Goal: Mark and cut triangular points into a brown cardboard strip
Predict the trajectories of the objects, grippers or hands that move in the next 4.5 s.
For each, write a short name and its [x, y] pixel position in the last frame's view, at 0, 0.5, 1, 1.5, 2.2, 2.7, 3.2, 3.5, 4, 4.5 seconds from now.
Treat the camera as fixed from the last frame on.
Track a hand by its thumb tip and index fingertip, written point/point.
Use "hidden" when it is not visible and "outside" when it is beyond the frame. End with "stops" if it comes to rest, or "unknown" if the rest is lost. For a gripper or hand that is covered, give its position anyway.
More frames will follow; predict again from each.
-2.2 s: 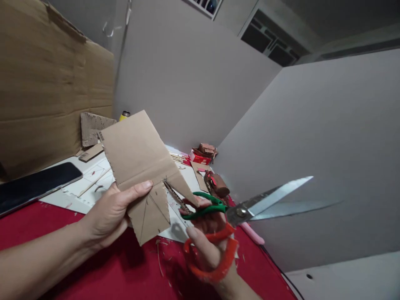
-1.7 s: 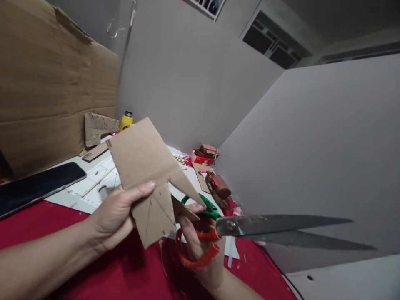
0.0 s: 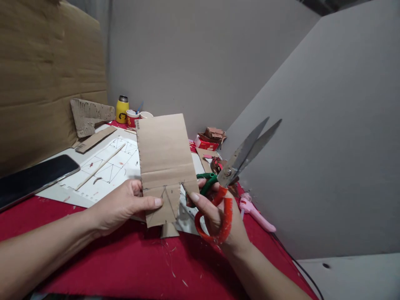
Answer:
brown cardboard strip with marked points: [165, 165] [136, 133] [134, 128] [133, 127] [137, 132] [138, 131] [140, 131] [140, 132] [143, 129] [147, 141]
scissors with orange and green handles: [226, 177] [218, 191] [188, 213] [183, 212] [181, 213] stops
left hand: [169, 202]/[175, 191] [153, 167]/[157, 167] [153, 170]/[154, 163] [156, 171]/[154, 167] [162, 173]/[155, 172] [162, 176]/[154, 172] [161, 182]/[155, 171] [160, 182]/[153, 173] [155, 171]/[155, 161] [161, 178]/[159, 168]
right hand: [190, 193]/[195, 188] [208, 203]/[195, 207] [198, 237]/[181, 239] [185, 238]/[179, 236] [188, 239]/[180, 238] [183, 235]/[179, 239] [183, 232]/[181, 241] [181, 231]/[188, 240] [181, 233]/[192, 242] [180, 233]/[182, 239]

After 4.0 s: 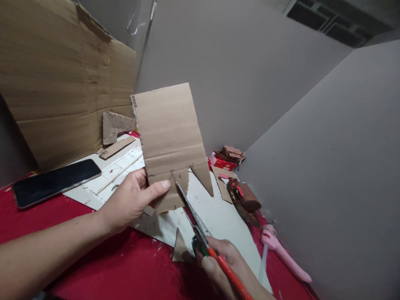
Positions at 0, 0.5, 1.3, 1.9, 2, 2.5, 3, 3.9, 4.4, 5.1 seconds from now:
brown cardboard strip with marked points: [171, 144] [173, 156] [174, 154] [178, 165] [178, 165] [179, 162] [182, 165] [183, 164] [186, 162] [153, 133]
scissors with orange and green handles: [201, 238] [199, 237] [201, 240] [198, 240] [198, 240] [199, 241] [198, 240] [201, 240] [202, 240] [213, 232]
left hand: [180, 188]/[177, 176] [186, 195]/[180, 184] [183, 189]/[182, 180] [188, 199]/[191, 191] [188, 198]/[192, 190] [186, 192]/[189, 192] [191, 197]/[192, 200] [196, 202]/[192, 208] [195, 202]/[192, 206] [171, 169]/[171, 171]
right hand: [200, 259]/[210, 272] [199, 258]/[198, 266] [201, 259]/[210, 274] [197, 258]/[199, 273] [196, 257]/[201, 275] [200, 262]/[206, 278] [202, 258]/[203, 273] [201, 256]/[205, 278] [202, 256]/[210, 276] [224, 247]/[207, 262]

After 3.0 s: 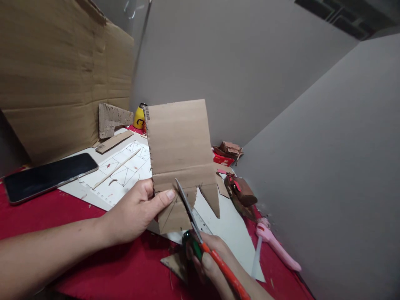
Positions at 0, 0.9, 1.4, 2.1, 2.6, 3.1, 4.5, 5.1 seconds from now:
brown cardboard strip with marked points: [181, 159] [183, 158] [186, 157] [151, 125] [139, 132] [134, 135] stops
scissors with orange and green handles: [196, 234] [199, 234] [200, 234] [210, 226] [198, 232] [195, 232] stops
left hand: [190, 192]/[191, 196] [196, 197]/[191, 203] [194, 197]/[190, 201] [170, 164]/[170, 166] [172, 172]/[171, 170] [176, 179]/[173, 182] [178, 184]/[174, 184] [178, 183]/[173, 187]
right hand: [201, 252]/[200, 265] [199, 250]/[202, 270] [200, 250]/[207, 268] [221, 241]/[204, 254] [202, 261]/[199, 258] [197, 258]/[194, 257] [193, 252]/[192, 257] [190, 254]/[201, 265]

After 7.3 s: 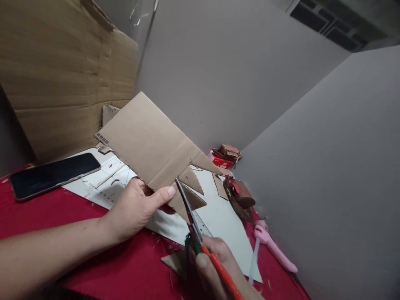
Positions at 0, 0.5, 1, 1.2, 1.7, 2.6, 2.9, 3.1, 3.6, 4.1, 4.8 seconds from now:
brown cardboard strip with marked points: [157, 151] [160, 152] [160, 151] [164, 157] [163, 157] [159, 141] [162, 140] [164, 143] [167, 146] stops
scissors with orange and green handles: [196, 235] [197, 236] [196, 234] [194, 233] [195, 234] [220, 257] [223, 251] [223, 240] [218, 244] [215, 241] [207, 235]
left hand: [183, 187]/[183, 187] [180, 189]/[177, 201] [181, 189]/[177, 199] [182, 192]/[178, 203] [182, 193]/[182, 200] [175, 175]/[170, 177] [174, 179]/[169, 177] [176, 184]/[173, 173] [183, 182]/[176, 174] [179, 185]/[175, 176] [178, 184]/[174, 177]
right hand: [196, 254]/[204, 271] [197, 252]/[203, 267] [194, 253]/[201, 267] [191, 251]/[196, 263] [194, 249]/[199, 266] [239, 293]/[216, 254] [237, 279]/[215, 256] [230, 267]/[218, 265] [223, 263]/[226, 276] [217, 260]/[223, 274] [202, 249]/[214, 262]

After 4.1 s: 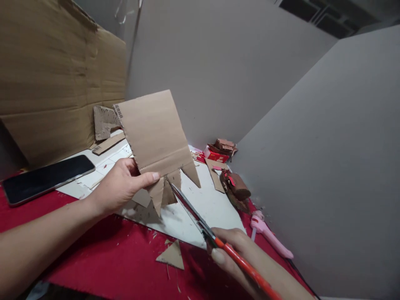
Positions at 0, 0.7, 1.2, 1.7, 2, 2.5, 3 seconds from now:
brown cardboard strip with marked points: [156, 144] [156, 145] [157, 141] [161, 158] stops
scissors with orange and green handles: [208, 232] [201, 228] [197, 226] [197, 226] [199, 229] [200, 230] [200, 232]
left hand: [168, 180]/[166, 172] [168, 180]/[165, 173] [171, 176]/[166, 176] [172, 179]/[168, 178] [172, 181]/[170, 180] [172, 181]/[171, 178] [174, 182]/[171, 183]
right hand: [208, 250]/[217, 264] [195, 241]/[208, 253] [191, 240]/[203, 250] [196, 241]/[209, 257] [197, 245]/[211, 261] [198, 245]/[212, 262] [199, 250]/[214, 264]

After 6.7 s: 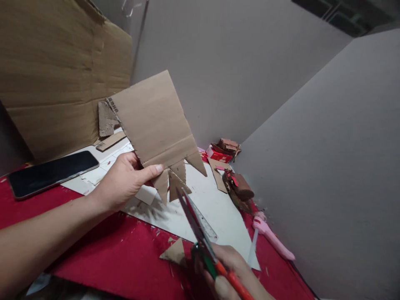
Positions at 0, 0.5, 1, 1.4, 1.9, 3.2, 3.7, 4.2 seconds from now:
brown cardboard strip with marked points: [156, 131] [152, 133] [152, 140] [154, 144] [155, 148] [156, 151] [154, 149] [158, 152]
scissors with orange and green handles: [207, 250] [197, 237] [195, 234] [195, 234] [194, 232] [193, 232] [194, 233] [195, 236]
left hand: [173, 170]/[168, 165] [169, 166]/[165, 169] [172, 174]/[167, 165] [175, 176]/[168, 173] [177, 179]/[170, 181] [176, 181]/[173, 174] stops
right hand: [216, 282]/[198, 280] [203, 256]/[189, 267] [190, 251]/[196, 265] [193, 248]/[196, 267] [189, 246]/[198, 265] [183, 252]/[191, 256] [184, 252]/[193, 260] [185, 251]/[191, 261]

